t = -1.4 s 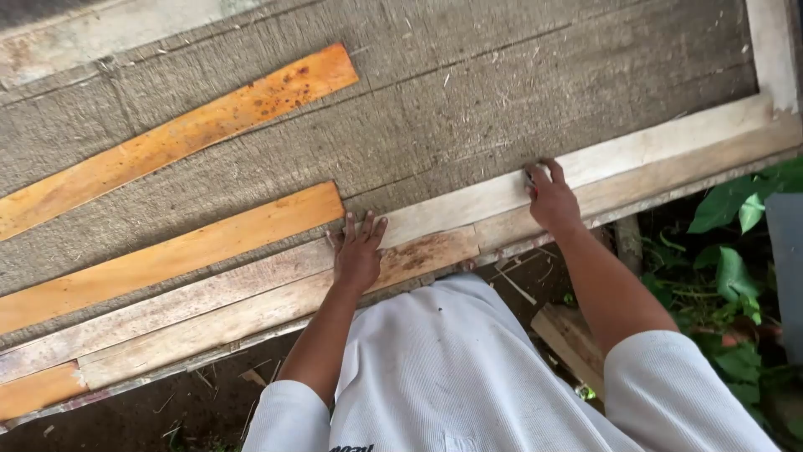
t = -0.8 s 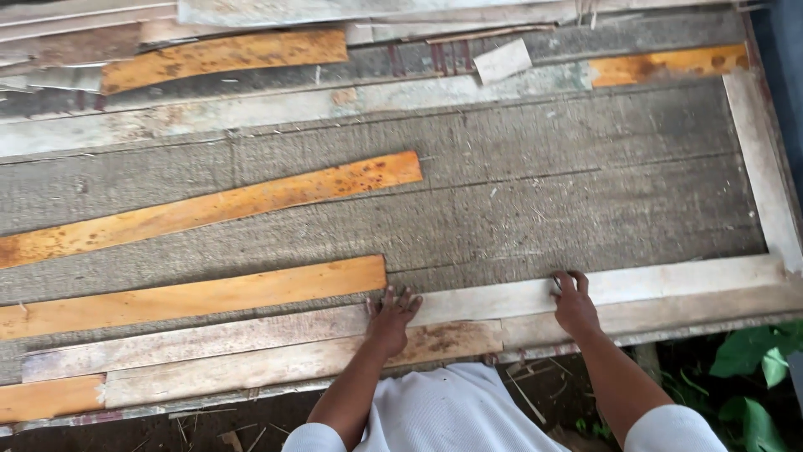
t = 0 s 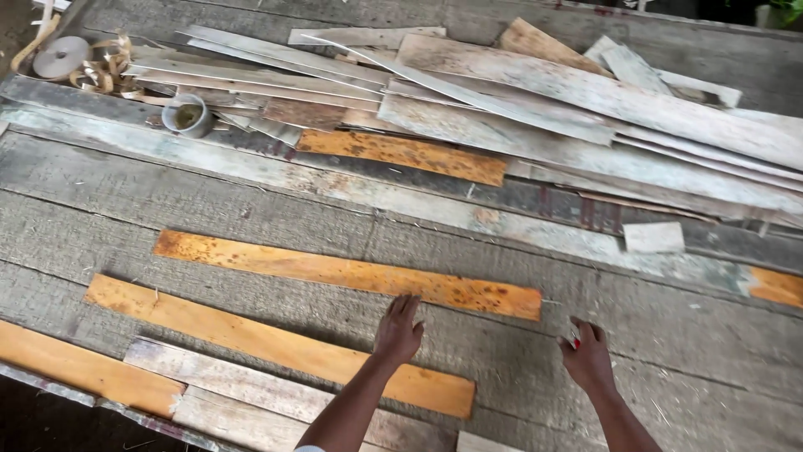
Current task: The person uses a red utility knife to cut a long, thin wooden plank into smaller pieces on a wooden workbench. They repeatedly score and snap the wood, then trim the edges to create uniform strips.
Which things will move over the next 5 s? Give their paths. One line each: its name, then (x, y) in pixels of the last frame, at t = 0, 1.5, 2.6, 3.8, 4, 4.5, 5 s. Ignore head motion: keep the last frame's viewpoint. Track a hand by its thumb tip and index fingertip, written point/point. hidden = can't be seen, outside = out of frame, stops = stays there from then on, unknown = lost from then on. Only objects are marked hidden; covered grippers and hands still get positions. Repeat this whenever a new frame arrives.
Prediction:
red utility knife: (576, 343) (372, 95) (320, 43) (428, 332) (415, 384) outside outside
long pale wood strip with a split end: (284, 54) (246, 36) (217, 31) (142, 282) (197, 311) (178, 385) (60, 429)
long tan wood strip: (257, 89) (257, 89) (280, 92) (390, 177) stops
left hand: (422, 322)/(417, 296) (346, 187)/(338, 169) (353, 193)/(342, 170) (343, 315)/(340, 306) (339, 341)/(336, 335) (301, 395)/(296, 390) (267, 408)/(266, 416)
right hand: (562, 339)/(573, 319) (370, 108)/(360, 90) (310, 48)/(316, 49) (415, 358)/(431, 349) (396, 407)/(419, 400) (371, 446)/(378, 447) outside

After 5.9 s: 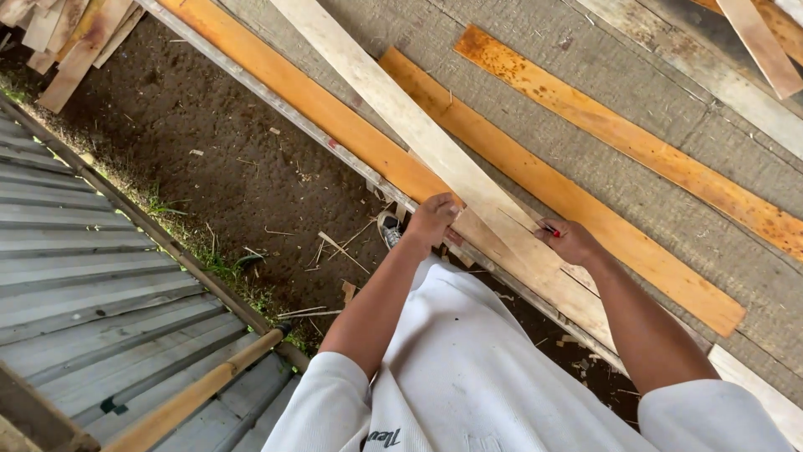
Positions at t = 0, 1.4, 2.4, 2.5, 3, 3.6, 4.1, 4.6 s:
red utility knife: (552, 231) (411, 157) (356, 105) (360, 109) (358, 106) (379, 155) (422, 199) (427, 208)
long pale wood strip with a split end: (395, 107) (327, 73) (321, 63) (321, 65) (321, 61) (332, 71) (343, 87) (361, 86)
left hand: (454, 209)/(447, 196) (318, 92)/(342, 64) (286, 55)/(304, 42) (285, 55)/(304, 41) (283, 50)/(303, 37) (335, 87)/(359, 62) (373, 132)/(406, 109) (383, 117)/(415, 92)
right hand: (534, 235)/(539, 228) (385, 146)/(409, 115) (339, 97)/(354, 72) (344, 104)/(353, 76) (344, 104)/(345, 71) (374, 140)/(395, 144) (427, 175)/(445, 183) (430, 183)/(442, 190)

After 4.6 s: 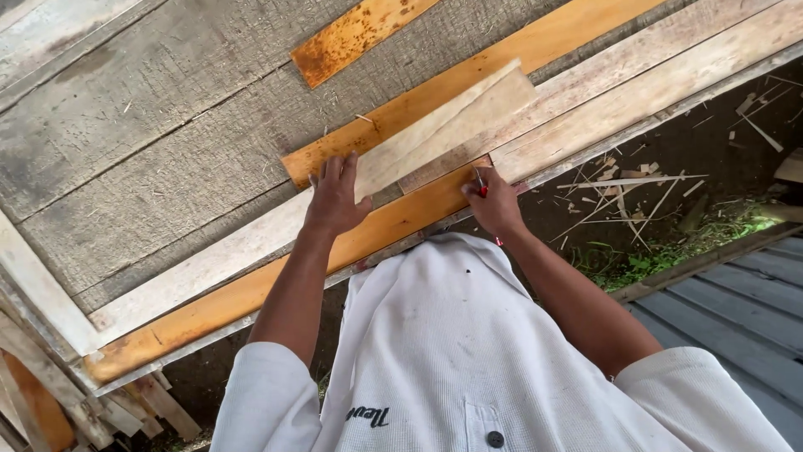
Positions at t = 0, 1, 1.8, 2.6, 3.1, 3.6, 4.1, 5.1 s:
red utility knife: (487, 203) (473, 200) (475, 214) (454, 178) (456, 178) (457, 178) (456, 178) (416, 173)
long pale wood strip with a split end: (320, 205) (308, 200) (300, 190) (309, 183) stops
left hand: (366, 200)/(354, 153) (362, 185)/(350, 143) (360, 165)/(361, 132) (405, 156)/(406, 158) (398, 160)/(403, 157) (395, 166)/(394, 166) (417, 186)/(426, 157) (405, 194)/(397, 159)
right hand: (463, 189)/(472, 176) (458, 193)/(464, 176) (443, 193)/(458, 195) (454, 182)/(446, 156) (455, 184)/(447, 158) (455, 185)/(448, 158) (455, 185)/(447, 155) (413, 176)/(419, 174)

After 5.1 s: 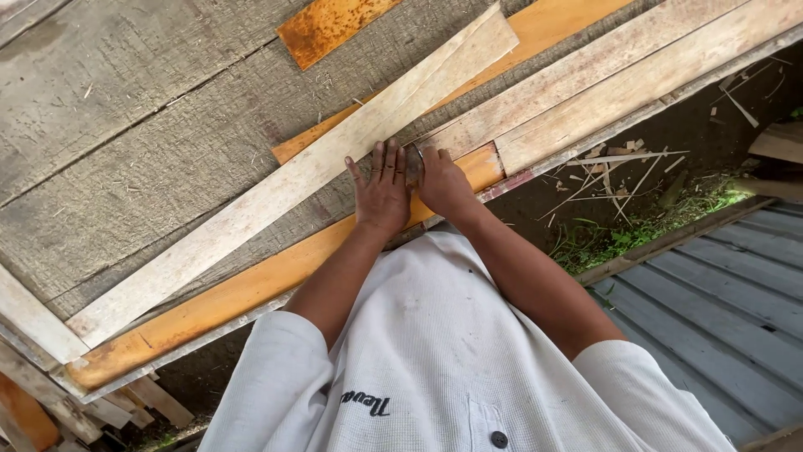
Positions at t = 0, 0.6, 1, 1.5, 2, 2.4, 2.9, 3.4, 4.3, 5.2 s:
red utility knife: (423, 163) (418, 158) (415, 155) (414, 159) (416, 161) (426, 179) (433, 190) (416, 159) (409, 153) (421, 173)
right hand: (420, 168)/(426, 165) (420, 167)/(423, 164) (418, 167)/(421, 164) (421, 168)/(423, 164) (423, 176)/(425, 172) (430, 201)/(433, 192) (434, 213)/(438, 205) (414, 169)/(423, 168) (414, 169)/(416, 167) (425, 192)/(430, 189)

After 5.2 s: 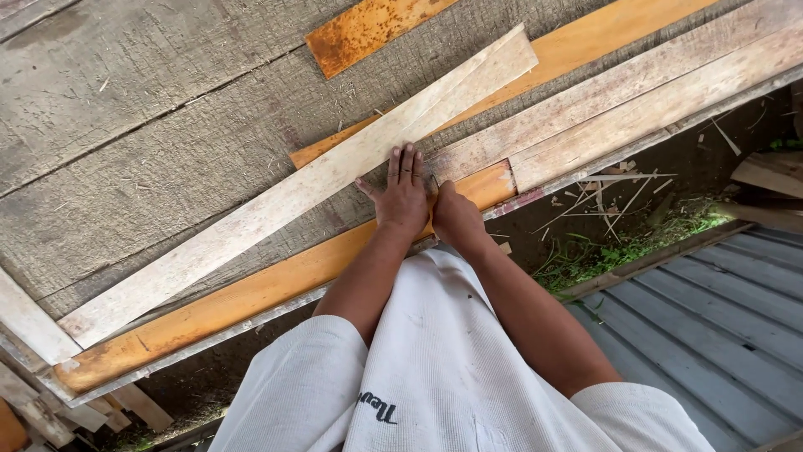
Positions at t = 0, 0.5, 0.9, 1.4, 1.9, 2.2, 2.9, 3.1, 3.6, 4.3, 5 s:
red utility knife: (437, 187) (447, 203) (439, 179) (429, 170) (429, 170) (431, 177) (442, 197) (446, 203) (444, 179) (432, 167) (433, 169)
right hand: (440, 206)/(444, 204) (448, 223)/(451, 220) (439, 195)/(445, 195) (430, 182)/(438, 178) (431, 183)/(437, 182) (428, 192)/(438, 192) (444, 215)/(449, 214) (446, 220)/(451, 220) (444, 189)/(453, 193) (435, 173)/(442, 178) (434, 174)/(442, 180)

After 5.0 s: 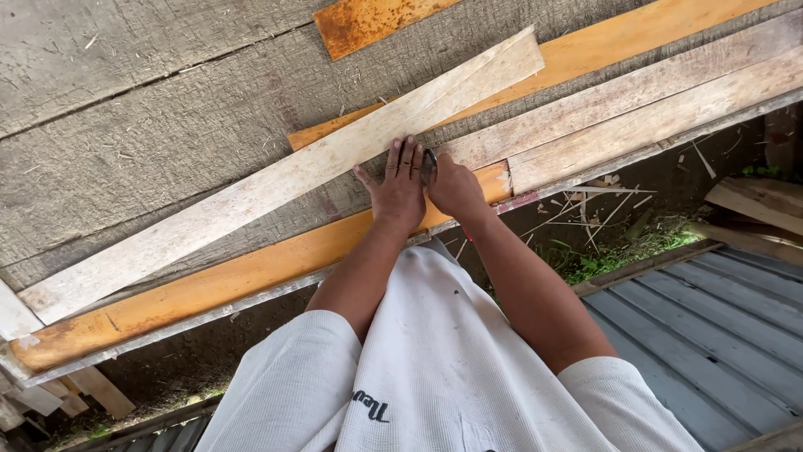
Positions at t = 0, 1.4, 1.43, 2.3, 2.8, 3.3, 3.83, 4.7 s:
red utility knife: (432, 163) (442, 187) (443, 187) (448, 198) (427, 163) (425, 166) (428, 177) (437, 193)
left hand: (416, 185)/(420, 145) (422, 184)/(422, 146) (423, 184)/(422, 146) (421, 184)/(422, 146) (414, 187)/(420, 144) (411, 194)/(419, 145) (408, 199)/(418, 146) (412, 184)/(419, 145)
right hand: (433, 168)/(440, 175) (441, 196)/(448, 199) (441, 197)/(448, 199) (446, 203)/(453, 207) (427, 175)/(435, 174) (430, 176)/(435, 170) (432, 191)/(437, 187) (440, 218)/(444, 212)

